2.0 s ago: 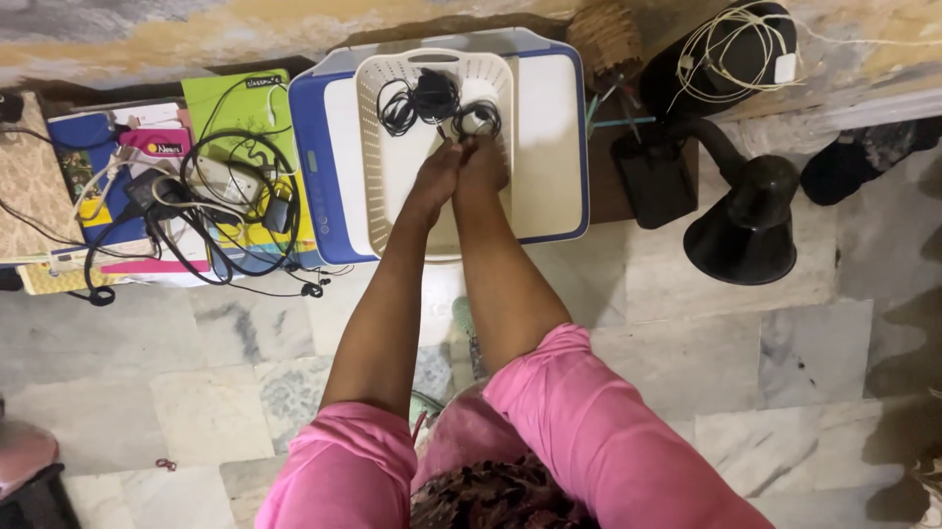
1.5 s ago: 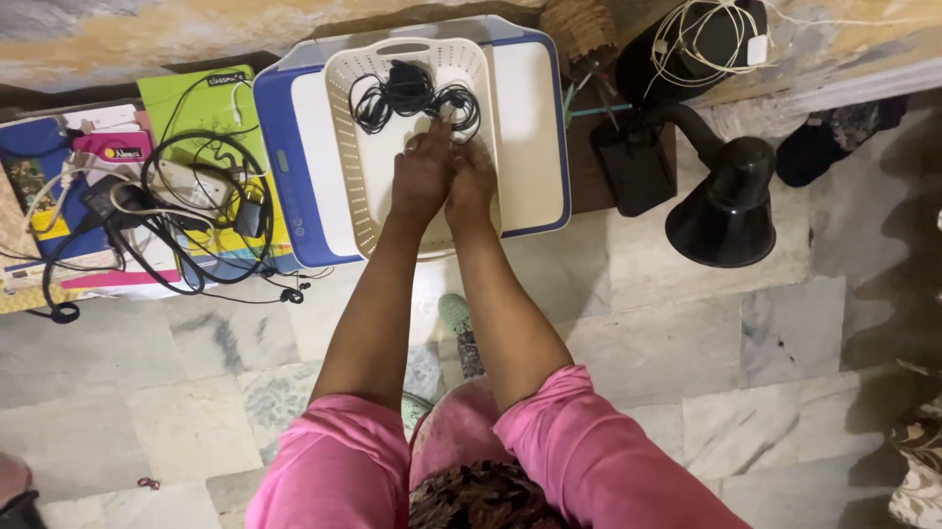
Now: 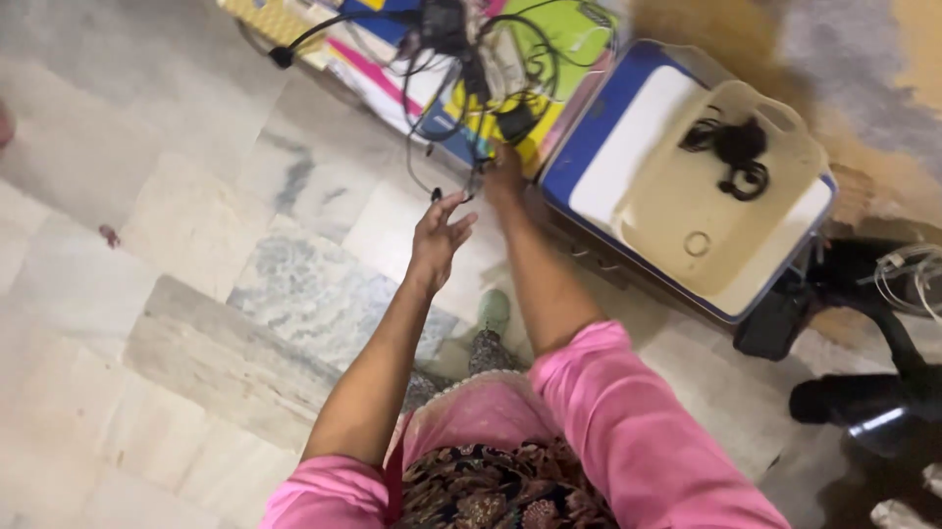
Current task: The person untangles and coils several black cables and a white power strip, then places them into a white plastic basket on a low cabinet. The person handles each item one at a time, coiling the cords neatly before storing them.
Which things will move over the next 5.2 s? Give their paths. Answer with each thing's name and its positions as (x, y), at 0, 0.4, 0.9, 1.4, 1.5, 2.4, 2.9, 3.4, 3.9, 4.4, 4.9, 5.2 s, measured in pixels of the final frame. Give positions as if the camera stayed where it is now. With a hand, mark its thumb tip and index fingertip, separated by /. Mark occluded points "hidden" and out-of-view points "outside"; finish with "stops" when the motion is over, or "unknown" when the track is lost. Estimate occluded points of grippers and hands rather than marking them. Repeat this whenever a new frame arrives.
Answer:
black earphones with yellow tag: (537, 73) (512, 110) (484, 125) (279, 321) (206, 384) outside outside outside outside outside outside outside
left hand: (455, 217)/(460, 195) (403, 236)/(407, 208) (358, 232)/(364, 206) (144, 258)/(128, 203) (67, 297)/(16, 222) (14, 397)/(29, 391) outside outside outside outside outside outside/(17, 432)
right hand: (490, 160)/(490, 135) (513, 135)/(511, 122) (529, 107)/(515, 87) (62, 292)/(33, 259) outside outside (123, 348)/(48, 296) outside outside outside outside (25, 436)/outside

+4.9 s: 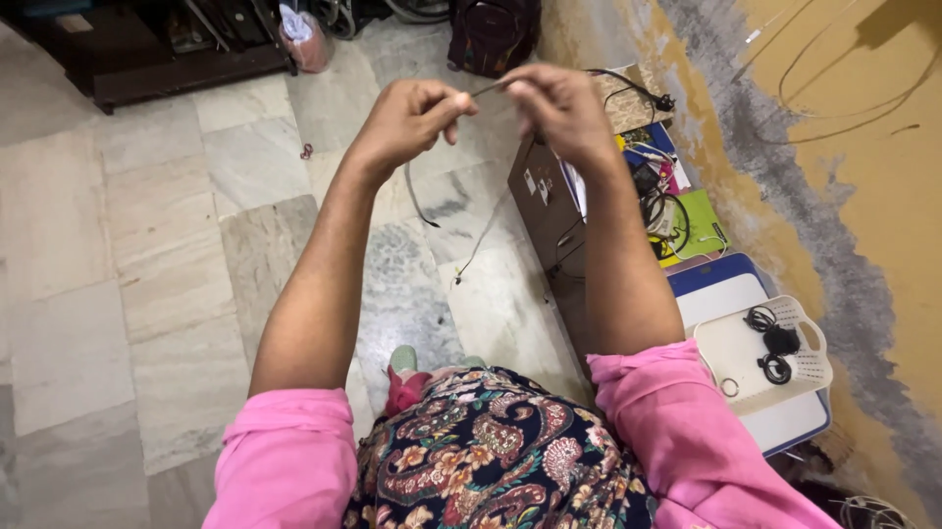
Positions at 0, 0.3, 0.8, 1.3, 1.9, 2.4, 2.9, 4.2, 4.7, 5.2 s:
black earphones with yellow tag: (483, 94) (497, 118) (511, 117) (527, 133) (585, 179) (601, 135) (579, 123) (532, 181) (566, 214) (527, 165)
left hand: (470, 100)/(474, 116) (483, 111)/(489, 129) (464, 150)/(477, 159) (550, 106)/(557, 64) (566, 179)/(580, 183) (607, 123)/(625, 104) (566, 67)/(597, 68) (548, 162)/(554, 142) (557, 218)/(565, 224) (539, 149)/(544, 143)
right hand: (514, 89)/(504, 84) (506, 132)/(494, 106) (597, 89)/(591, 78) (522, 183)/(517, 173) (606, 154)/(604, 143) (584, 148)/(578, 159) (596, 156)/(593, 141) (522, 230)/(517, 222) (575, 202)/(577, 190) (516, 228)/(508, 226)

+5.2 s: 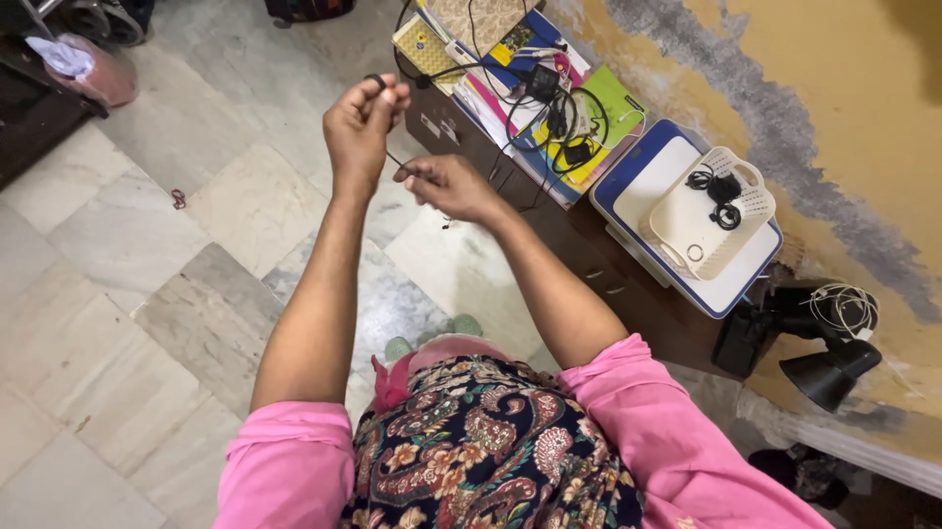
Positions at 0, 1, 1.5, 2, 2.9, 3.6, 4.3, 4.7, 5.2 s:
black earphones with yellow tag: (383, 110) (378, 110) (425, 170) (349, 100) (391, 139) (402, 149) (353, 84) (393, 177) (378, 106)
left hand: (385, 88)/(388, 76) (337, 77)/(383, 71) (376, 108)/(447, 159) (274, 75)/(348, 58) (382, 90)/(414, 109) (393, 101)/(413, 137) (366, 69)/(371, 59) (395, 158)/(403, 180) (358, 81)/(383, 82)
right hand: (406, 182)/(399, 182) (426, 199)/(409, 194) (431, 135)/(423, 127) (407, 199)/(401, 194) (413, 157)/(402, 162) (429, 129)/(413, 108) (399, 190)/(385, 176) (415, 167)/(411, 156) (411, 158)/(404, 159)

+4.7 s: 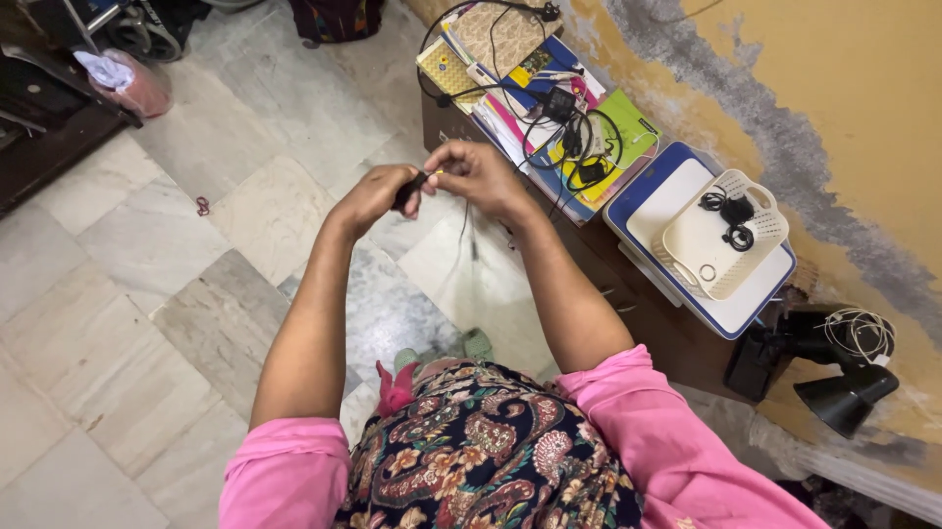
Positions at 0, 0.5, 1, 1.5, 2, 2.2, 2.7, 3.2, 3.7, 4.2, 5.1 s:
black earphones with yellow tag: (409, 190) (398, 122) (383, 165) (428, 186) (414, 185) (453, 205) (477, 218) (529, 217) (608, 233) (695, 197) (672, 196)
left hand: (411, 171)/(418, 192) (382, 98)/(405, 100) (383, 143)/(384, 148) (414, 161)/(429, 189) (413, 161)/(424, 173) (450, 187)/(458, 213) (478, 193)/(473, 223) (529, 211)/(525, 229) (617, 207)/(606, 233) (672, 181)/(676, 189) (690, 237)/(689, 209)
right hand: (430, 180)/(427, 169) (427, 172)/(420, 173) (423, 202)/(418, 204) (439, 171)/(431, 176) (441, 217)/(437, 196) (460, 200)/(459, 185) (484, 220)/(483, 172) (529, 214)/(532, 193) (631, 225)/(632, 200) (724, 194)/(731, 184) (695, 200)/(701, 191)

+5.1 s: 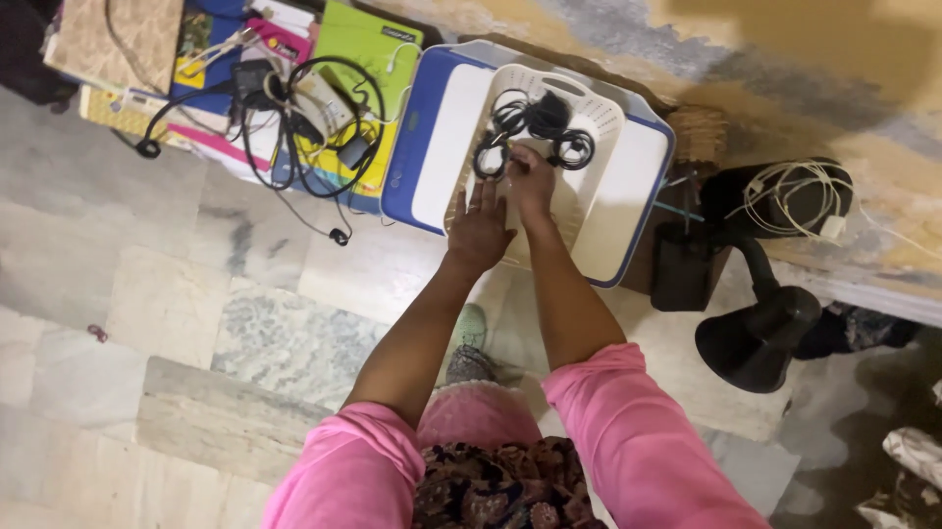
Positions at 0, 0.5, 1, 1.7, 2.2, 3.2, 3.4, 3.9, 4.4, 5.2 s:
black earphones with yellow tag: (493, 157) (484, 167) (471, 201) stops
short white USB cable: hidden hidden hidden (345, 157) (388, 111) (10, 400) outside (64, 511) (140, 488) (134, 449)
left hand: (514, 233)/(498, 195) (376, 276)/(355, 244) (197, 345)/(186, 330) (129, 344)/(130, 330) (207, 256)/(212, 239) (27, 389)/(26, 366) (23, 458)/(64, 421) (83, 463)/(83, 444) (167, 465)/(193, 445) (160, 407)/(177, 382)
right hand: (511, 161)/(512, 144) (488, 187)/(504, 156) (341, 271)/(331, 245) (333, 225)/(333, 208) (365, 154)/(385, 129) (118, 375)/(106, 385) (109, 410)/(103, 406) (159, 475)/(146, 469) (155, 413)/(159, 399) (154, 418)/(150, 402)

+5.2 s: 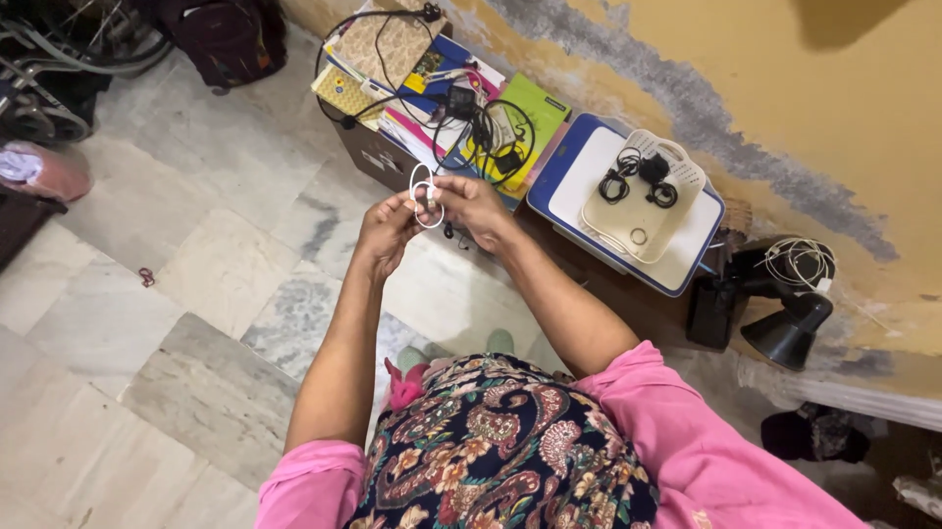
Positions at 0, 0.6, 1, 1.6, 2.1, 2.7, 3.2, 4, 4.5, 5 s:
short white USB cable: (425, 197) (450, 206) (496, 204) (618, 193) (643, 191) (642, 215) (642, 215) (642, 215) (642, 215) hidden
thick black power cord: (483, 137) (483, 137) (483, 137) (483, 137) (483, 137) (483, 137) (483, 137) (483, 137) (469, 185) (447, 119)
left hand: (413, 200)/(425, 192) (435, 194)/(441, 194) (474, 195)/(474, 190) (547, 209)/(547, 205) (631, 175)/(637, 177) (579, 157)/(589, 160) (425, 172)/(441, 165) (345, 207)/(336, 180) (333, 192)/(335, 180) (321, 187)/(323, 169)
right hand: (434, 190)/(424, 185) (460, 202)/(452, 187) (510, 202)/(506, 192) (616, 201)/(625, 201) (635, 204)/(638, 204) (628, 209)/(634, 214) (497, 174)/(501, 163) (501, 185)/(505, 177) (478, 186)/(476, 185) (474, 92)/(469, 97)

